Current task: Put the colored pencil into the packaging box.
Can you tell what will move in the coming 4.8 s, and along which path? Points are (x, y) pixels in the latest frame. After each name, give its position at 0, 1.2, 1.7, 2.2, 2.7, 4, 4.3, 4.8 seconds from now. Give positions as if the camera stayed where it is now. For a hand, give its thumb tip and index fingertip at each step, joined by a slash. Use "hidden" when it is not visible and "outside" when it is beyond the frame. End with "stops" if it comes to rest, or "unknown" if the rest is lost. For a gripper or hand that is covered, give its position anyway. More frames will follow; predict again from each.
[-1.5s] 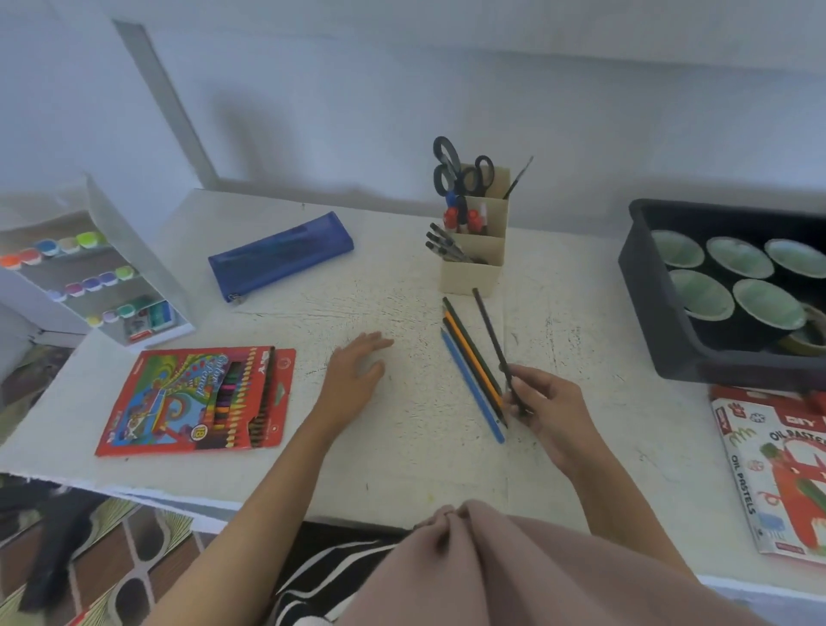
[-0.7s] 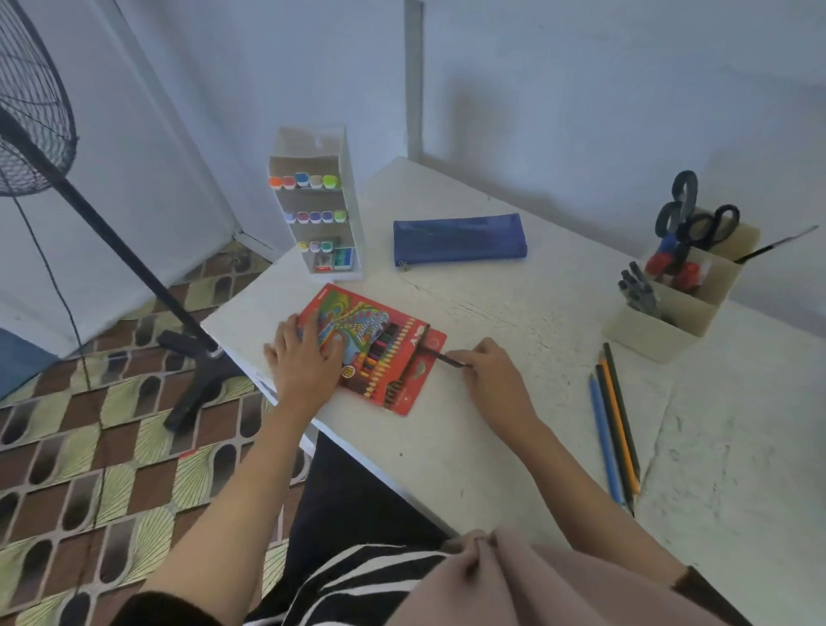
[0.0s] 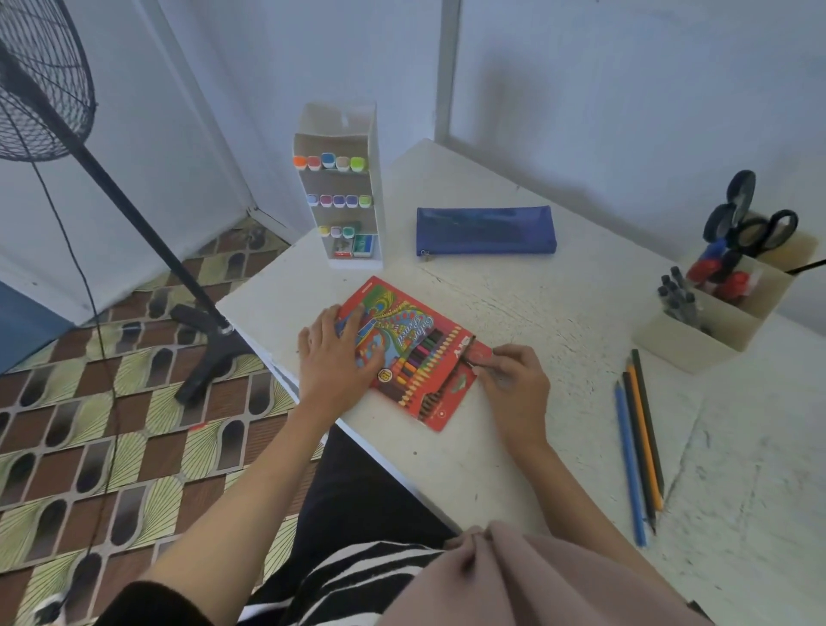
dark green colored pencil: (649, 421) (649, 421) (644, 387) (579, 401) (531, 367) hidden hidden hidden
orange colored pencil: (645, 436) (645, 436) (645, 436) (645, 436) (645, 436) (645, 436) (652, 431) (691, 416)
red colored pencil box: (408, 350) (471, 358) stops
left hand: (378, 340)/(357, 308) (442, 343)/(422, 306) stops
right hand: (477, 369)/(477, 361) (659, 454)/(663, 457) (670, 435)/(673, 432) (611, 423)/(610, 422) (541, 372)/(531, 361) (627, 426)/(640, 443) (628, 433)/(642, 430) (647, 408)/(656, 398)

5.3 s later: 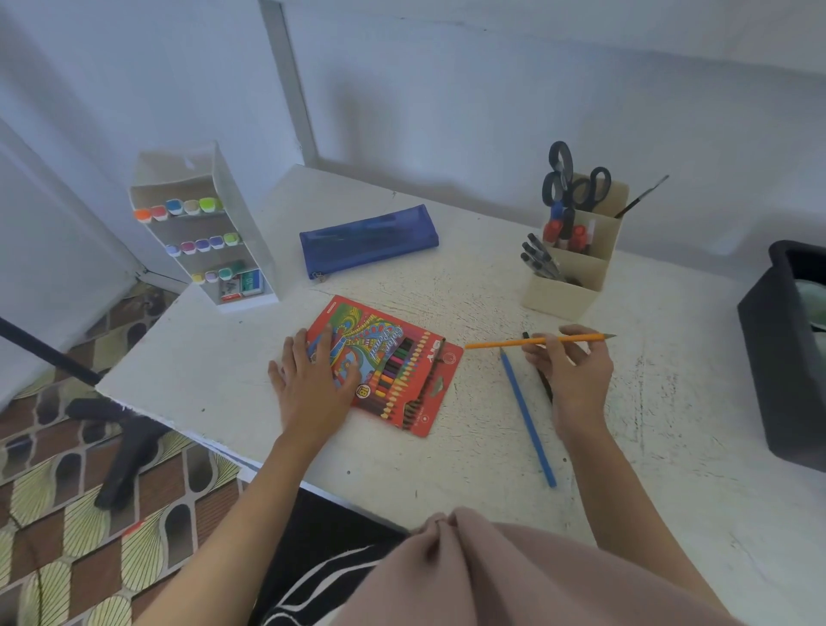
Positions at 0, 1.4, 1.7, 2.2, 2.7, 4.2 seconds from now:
black colored pencil: (546, 385) (546, 385) (546, 385) (522, 368) (471, 366) hidden
blue colored pencil: (528, 417) (528, 417) (528, 417) (528, 417) (528, 417) (497, 414)
right hand: (553, 334)/(559, 328) (468, 346)/(461, 338) (548, 374)/(554, 372) (545, 379)/(551, 380) (505, 369)/(494, 362) (492, 354)/(492, 344)

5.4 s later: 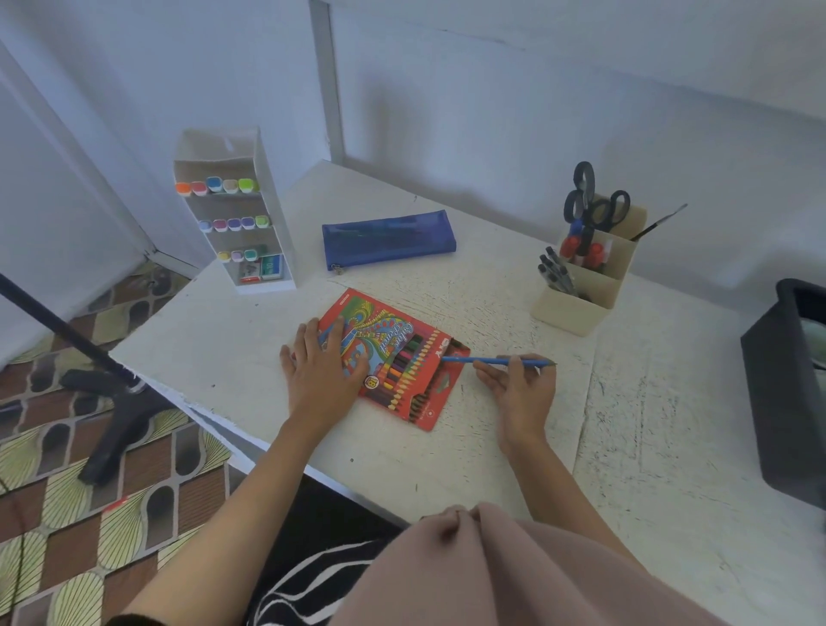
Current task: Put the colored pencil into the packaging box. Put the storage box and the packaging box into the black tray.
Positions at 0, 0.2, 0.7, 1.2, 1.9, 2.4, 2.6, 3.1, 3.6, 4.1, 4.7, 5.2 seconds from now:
blue colored pencil: (497, 361) (492, 362) (458, 374) (445, 365) hidden hidden hidden hidden hidden hidden hidden hidden
red colored pencil box: (390, 356) (391, 357) (391, 356) (391, 354) (386, 357) (416, 346) (478, 309) (487, 313) (433, 355) (440, 320) stops
left hand: (362, 348)/(337, 316) (362, 348)/(337, 318) (361, 348)/(336, 317) (360, 347)/(336, 317) (403, 352)/(408, 299) (429, 315)/(417, 304) (451, 263)/(457, 255) (425, 286)/(440, 285) (394, 335)/(371, 333) (470, 351)/(473, 356) outside outside
right hand: (516, 354)/(522, 358) (501, 362)/(508, 360) (438, 370)/(445, 361) (447, 366)/(452, 362) (452, 337)/(469, 368) (450, 368)/(483, 363) (478, 325)/(489, 316) (482, 345)/(486, 333) (456, 366)/(480, 354) (566, 444)/(563, 425) outside outside

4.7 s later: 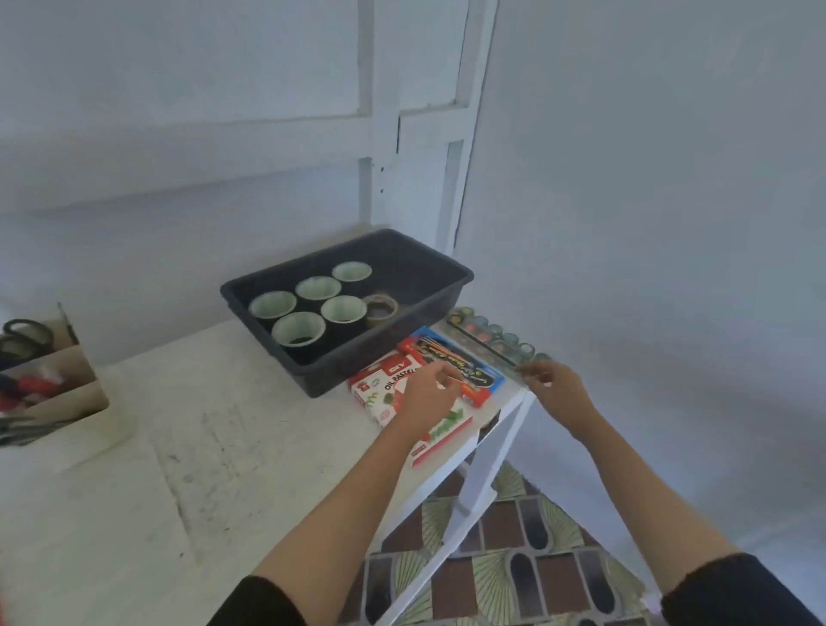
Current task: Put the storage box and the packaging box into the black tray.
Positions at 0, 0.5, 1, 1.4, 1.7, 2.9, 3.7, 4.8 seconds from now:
clear watercolor paint case: (494, 341) (491, 339) (526, 289) (480, 249) (407, 259) (428, 269) (427, 269) hidden
red and blue art supply box: (458, 364) (458, 364) (458, 364) (458, 364) (458, 364) (458, 364) (460, 362) (443, 233)
left hand: (453, 382)/(460, 378) (495, 334)/(476, 339) (536, 284)/(503, 282) (475, 235)/(461, 225) (402, 243)/(391, 237) (407, 258)/(409, 247) (456, 354)/(423, 349) (432, 235)/(408, 227)
right hand: (530, 380)/(514, 375) (517, 382)/(525, 333) (556, 311)/(547, 283) (511, 242)/(501, 250) (433, 250)/(428, 249) (424, 250)/(417, 243) (468, 336)/(457, 337) (449, 226)/(440, 229)

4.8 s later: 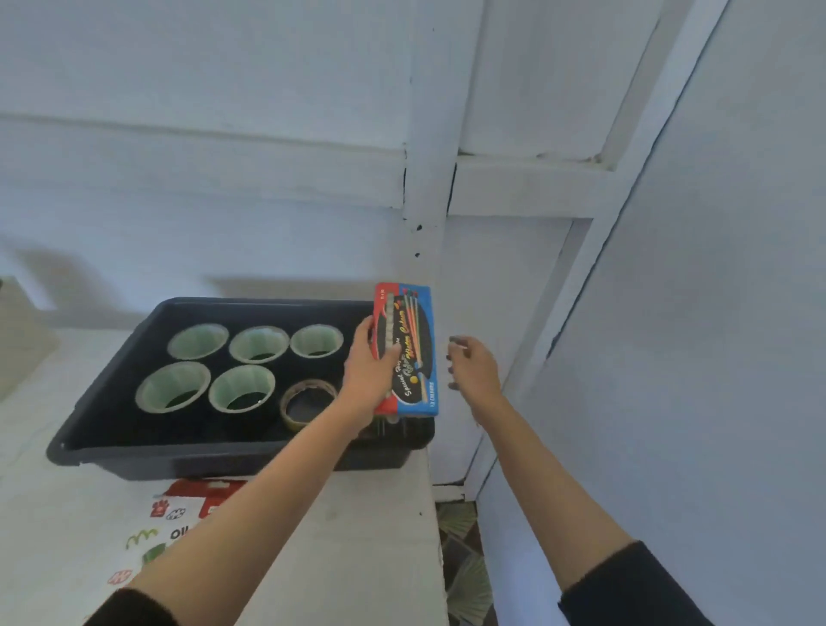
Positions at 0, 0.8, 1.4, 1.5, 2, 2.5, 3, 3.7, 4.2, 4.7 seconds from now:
red and blue art supply box: (405, 350) (382, 376) (364, 405) stops
oil pastels box: (174, 529) (174, 529) (174, 529) (162, 594) outside (89, 464) (369, 361) (369, 360) (394, 359) (394, 359)
left hand: (399, 343)/(379, 317) (370, 365)/(362, 336) (92, 576)/(85, 552) (115, 585)/(103, 559) outside outside (333, 355)/(324, 351) (332, 353)/(329, 341) (94, 385)/(113, 374) outside
right hand: (454, 338)/(451, 335) (406, 353)/(411, 334) (226, 525)/(233, 479) (207, 549)/(232, 485) (98, 591)/(115, 526) (121, 424)/(138, 367) (407, 356)/(412, 342) (395, 371)/(413, 340) (184, 392)/(170, 382) outside

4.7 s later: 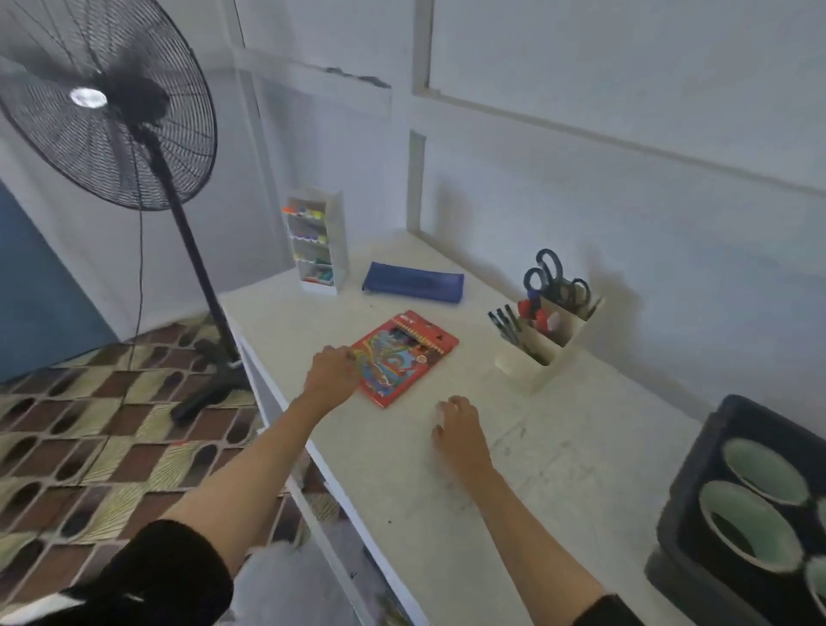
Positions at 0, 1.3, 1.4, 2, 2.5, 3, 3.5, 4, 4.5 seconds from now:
red colored pencil box: (400, 356) (504, 356) (581, 382) outside outside outside stops
beige desk organizer with stationery: (547, 338) (547, 338) (547, 338) (547, 338) (547, 338) (547, 338) (547, 338) (581, 359) (643, 401)
left hand: (353, 369)/(350, 361) (478, 393)/(463, 367) (546, 409)/(542, 395) outside outside (668, 447)/(695, 439) (480, 355)/(491, 331) (546, 385)/(541, 382) (597, 430)/(597, 415)
right hand: (440, 427)/(441, 403) (548, 397)/(563, 372) (643, 432)/(651, 401) outside outside (755, 527)/(753, 482) (502, 375)/(554, 363) (539, 399)/(590, 403) (596, 457)/(654, 456)

